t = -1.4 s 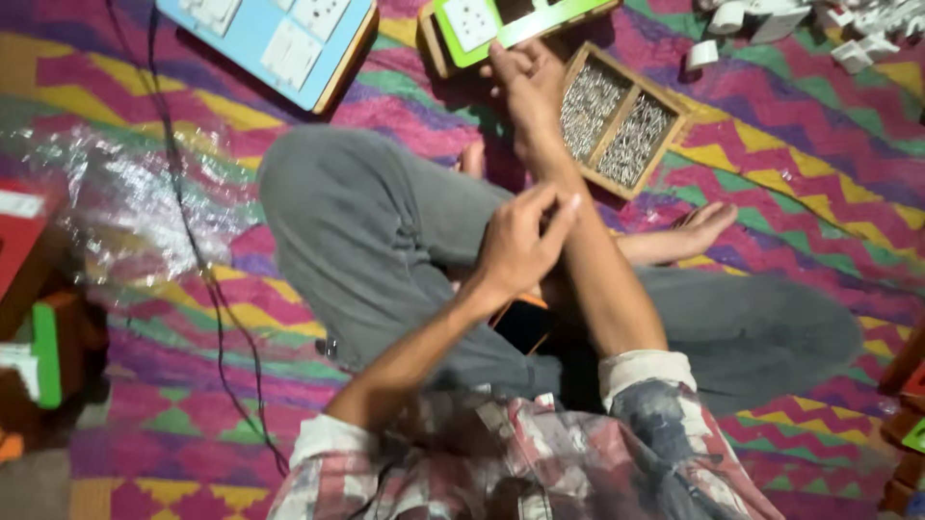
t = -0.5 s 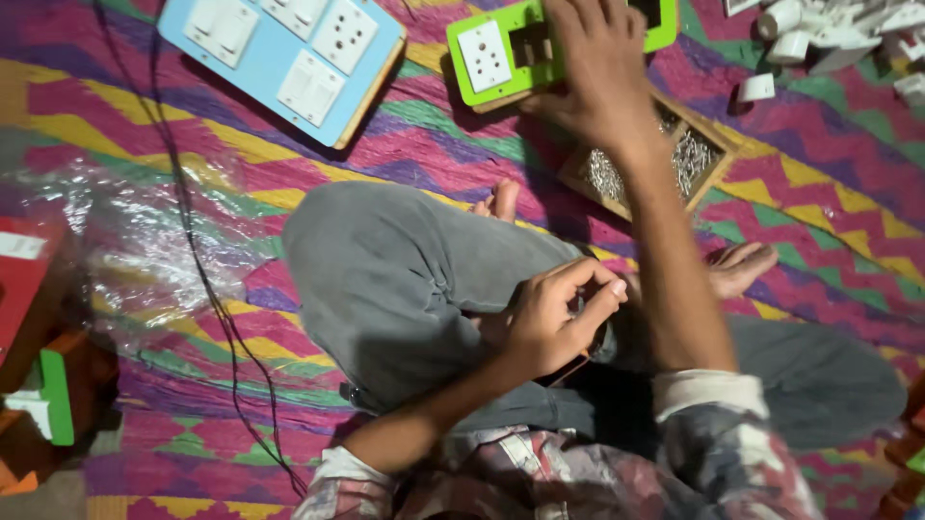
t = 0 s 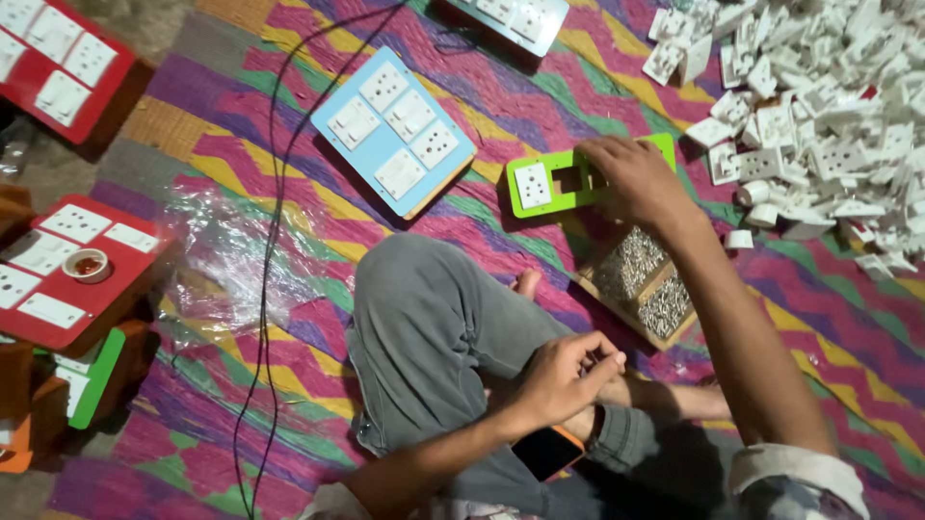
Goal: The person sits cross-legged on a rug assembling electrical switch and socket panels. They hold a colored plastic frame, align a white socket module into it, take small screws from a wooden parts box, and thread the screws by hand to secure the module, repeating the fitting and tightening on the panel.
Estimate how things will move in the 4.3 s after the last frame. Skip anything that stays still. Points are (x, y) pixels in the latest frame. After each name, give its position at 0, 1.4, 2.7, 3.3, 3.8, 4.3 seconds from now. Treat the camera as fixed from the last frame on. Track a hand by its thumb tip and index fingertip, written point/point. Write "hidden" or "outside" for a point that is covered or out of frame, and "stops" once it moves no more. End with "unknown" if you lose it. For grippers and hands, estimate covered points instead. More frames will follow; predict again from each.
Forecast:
right hand: (594, 199)/(581, 147) (585, 199)/(585, 153) (596, 201)/(591, 150) (593, 208)/(585, 170) (597, 198)/(601, 174) (579, 194)/(593, 143)

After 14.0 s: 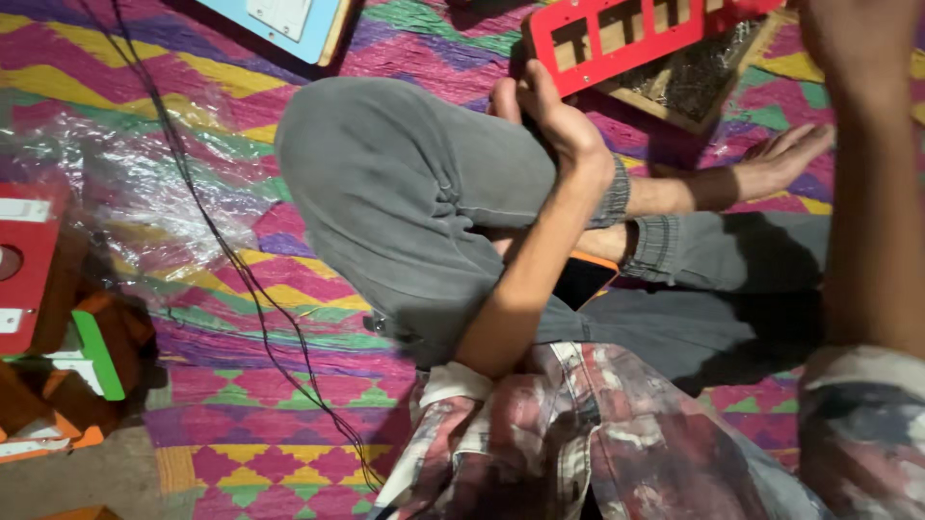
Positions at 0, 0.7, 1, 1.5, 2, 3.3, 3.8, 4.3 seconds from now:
red-faced wooden switch box: (636, 32) (621, 21) (667, 6) outside outside hidden hidden hidden
left hand: (528, 65)/(544, 88) (530, 42)/(527, 32) (573, 46)/(536, 7) (535, 33)/(533, 21) (539, 8)/(532, 3) unknown

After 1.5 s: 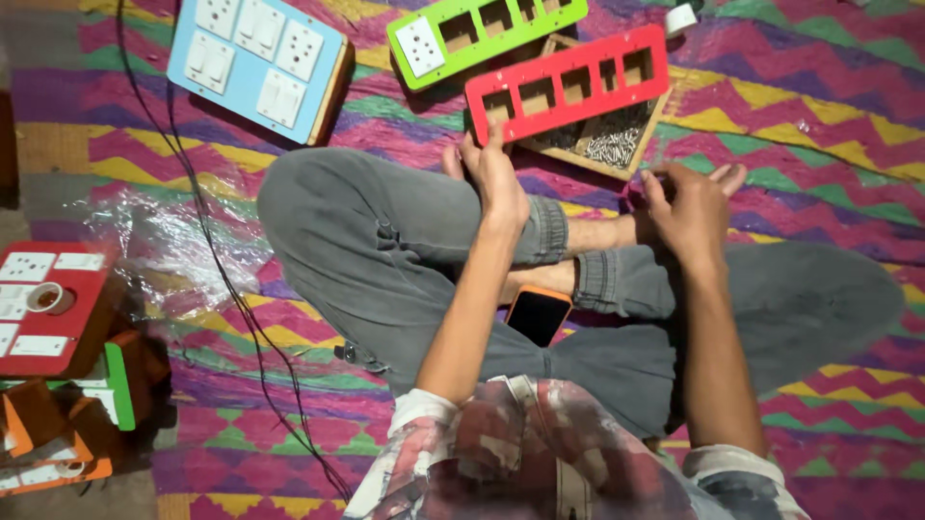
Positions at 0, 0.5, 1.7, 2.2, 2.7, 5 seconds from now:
green faceplate with white socket: (488, 25) (488, 25) (488, 25) (488, 25) (488, 25) (655, 91)
red-faced wooden switch box: (568, 87) (562, 80) outside hidden hidden hidden
left hand: (490, 119)/(491, 111) (489, 101)/(486, 98) outside unknown
right hand: (646, 176)/(656, 170) (633, 170)/(646, 167) (598, 173)/(604, 171) (601, 186)/(605, 180) (593, 192)/(597, 185) (735, 112)/(763, 86)

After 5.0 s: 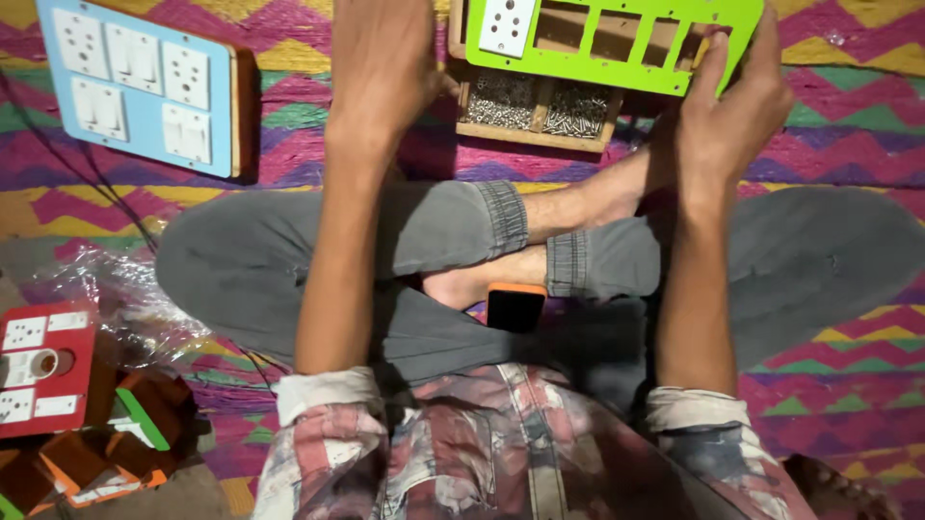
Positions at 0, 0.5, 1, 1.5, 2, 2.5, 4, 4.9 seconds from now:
green faceplate with white socket: (610, 36) (619, 88) (598, 185) (627, 208) (572, 242) (564, 205) (449, 241) (481, 250)
left hand: (433, 76)/outside (533, 166)/(482, 88) (503, 229)/(477, 204) (498, 247)/(497, 229) (473, 222)/(473, 226) (454, 210)/(473, 193) (311, 208)/(405, 161) (397, 182)/(487, 171)
right hand: (723, 40)/(759, 1) (737, 92)/(740, 64) (728, 167)/(731, 138) (798, 170)/(794, 157) (767, 200)/(770, 194) (669, 208)/(650, 205) (533, 366)/(522, 361) (534, 107)/(521, 88)

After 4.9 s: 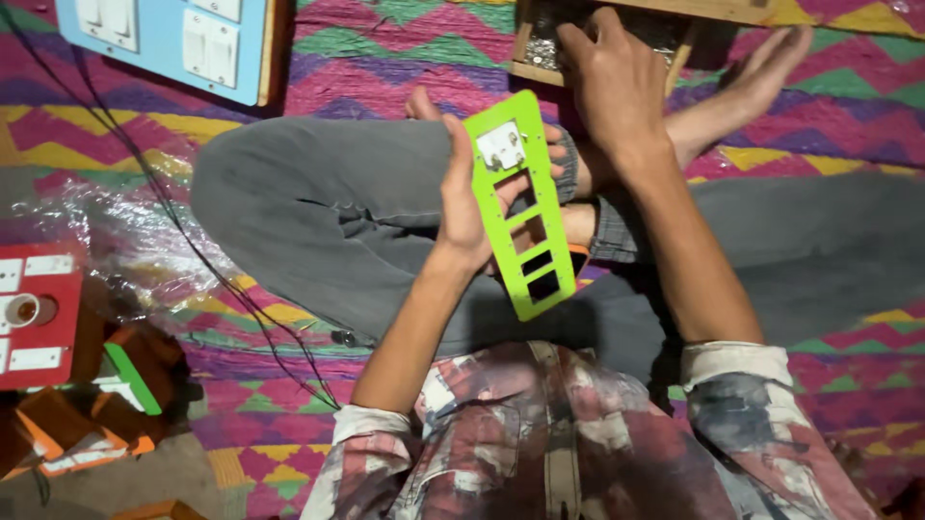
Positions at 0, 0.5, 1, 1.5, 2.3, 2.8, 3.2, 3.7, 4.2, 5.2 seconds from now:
green faceplate with white socket: (520, 207) (523, 208) (521, 208) (523, 210) (523, 195) (523, 178) (526, 202) (532, 223) stops
small metal screw: hidden hidden (535, 136) (533, 135) hidden hidden hidden (551, 146) (545, 144) (549, 150)
left hand: (445, 121)/(536, 119) (447, 118)/(537, 113) (454, 116)/(520, 101) (461, 113)/(533, 103) (465, 67)/(539, 72) (476, 57)/(545, 71) (487, 69)/(554, 83) (477, 118)/(555, 126) (469, 118)/(546, 113) (466, 119)/(539, 110)
right hand: (580, 58)/(570, 36) (580, 45)/(585, 37) (548, 143)/(554, 122) (541, 144)/(542, 124) (539, 116)/(539, 92) (551, 112)/(552, 93) (557, 127)/(559, 107) (555, 163)/(563, 143) (549, 183)/(559, 147) (547, 171)/(564, 149)

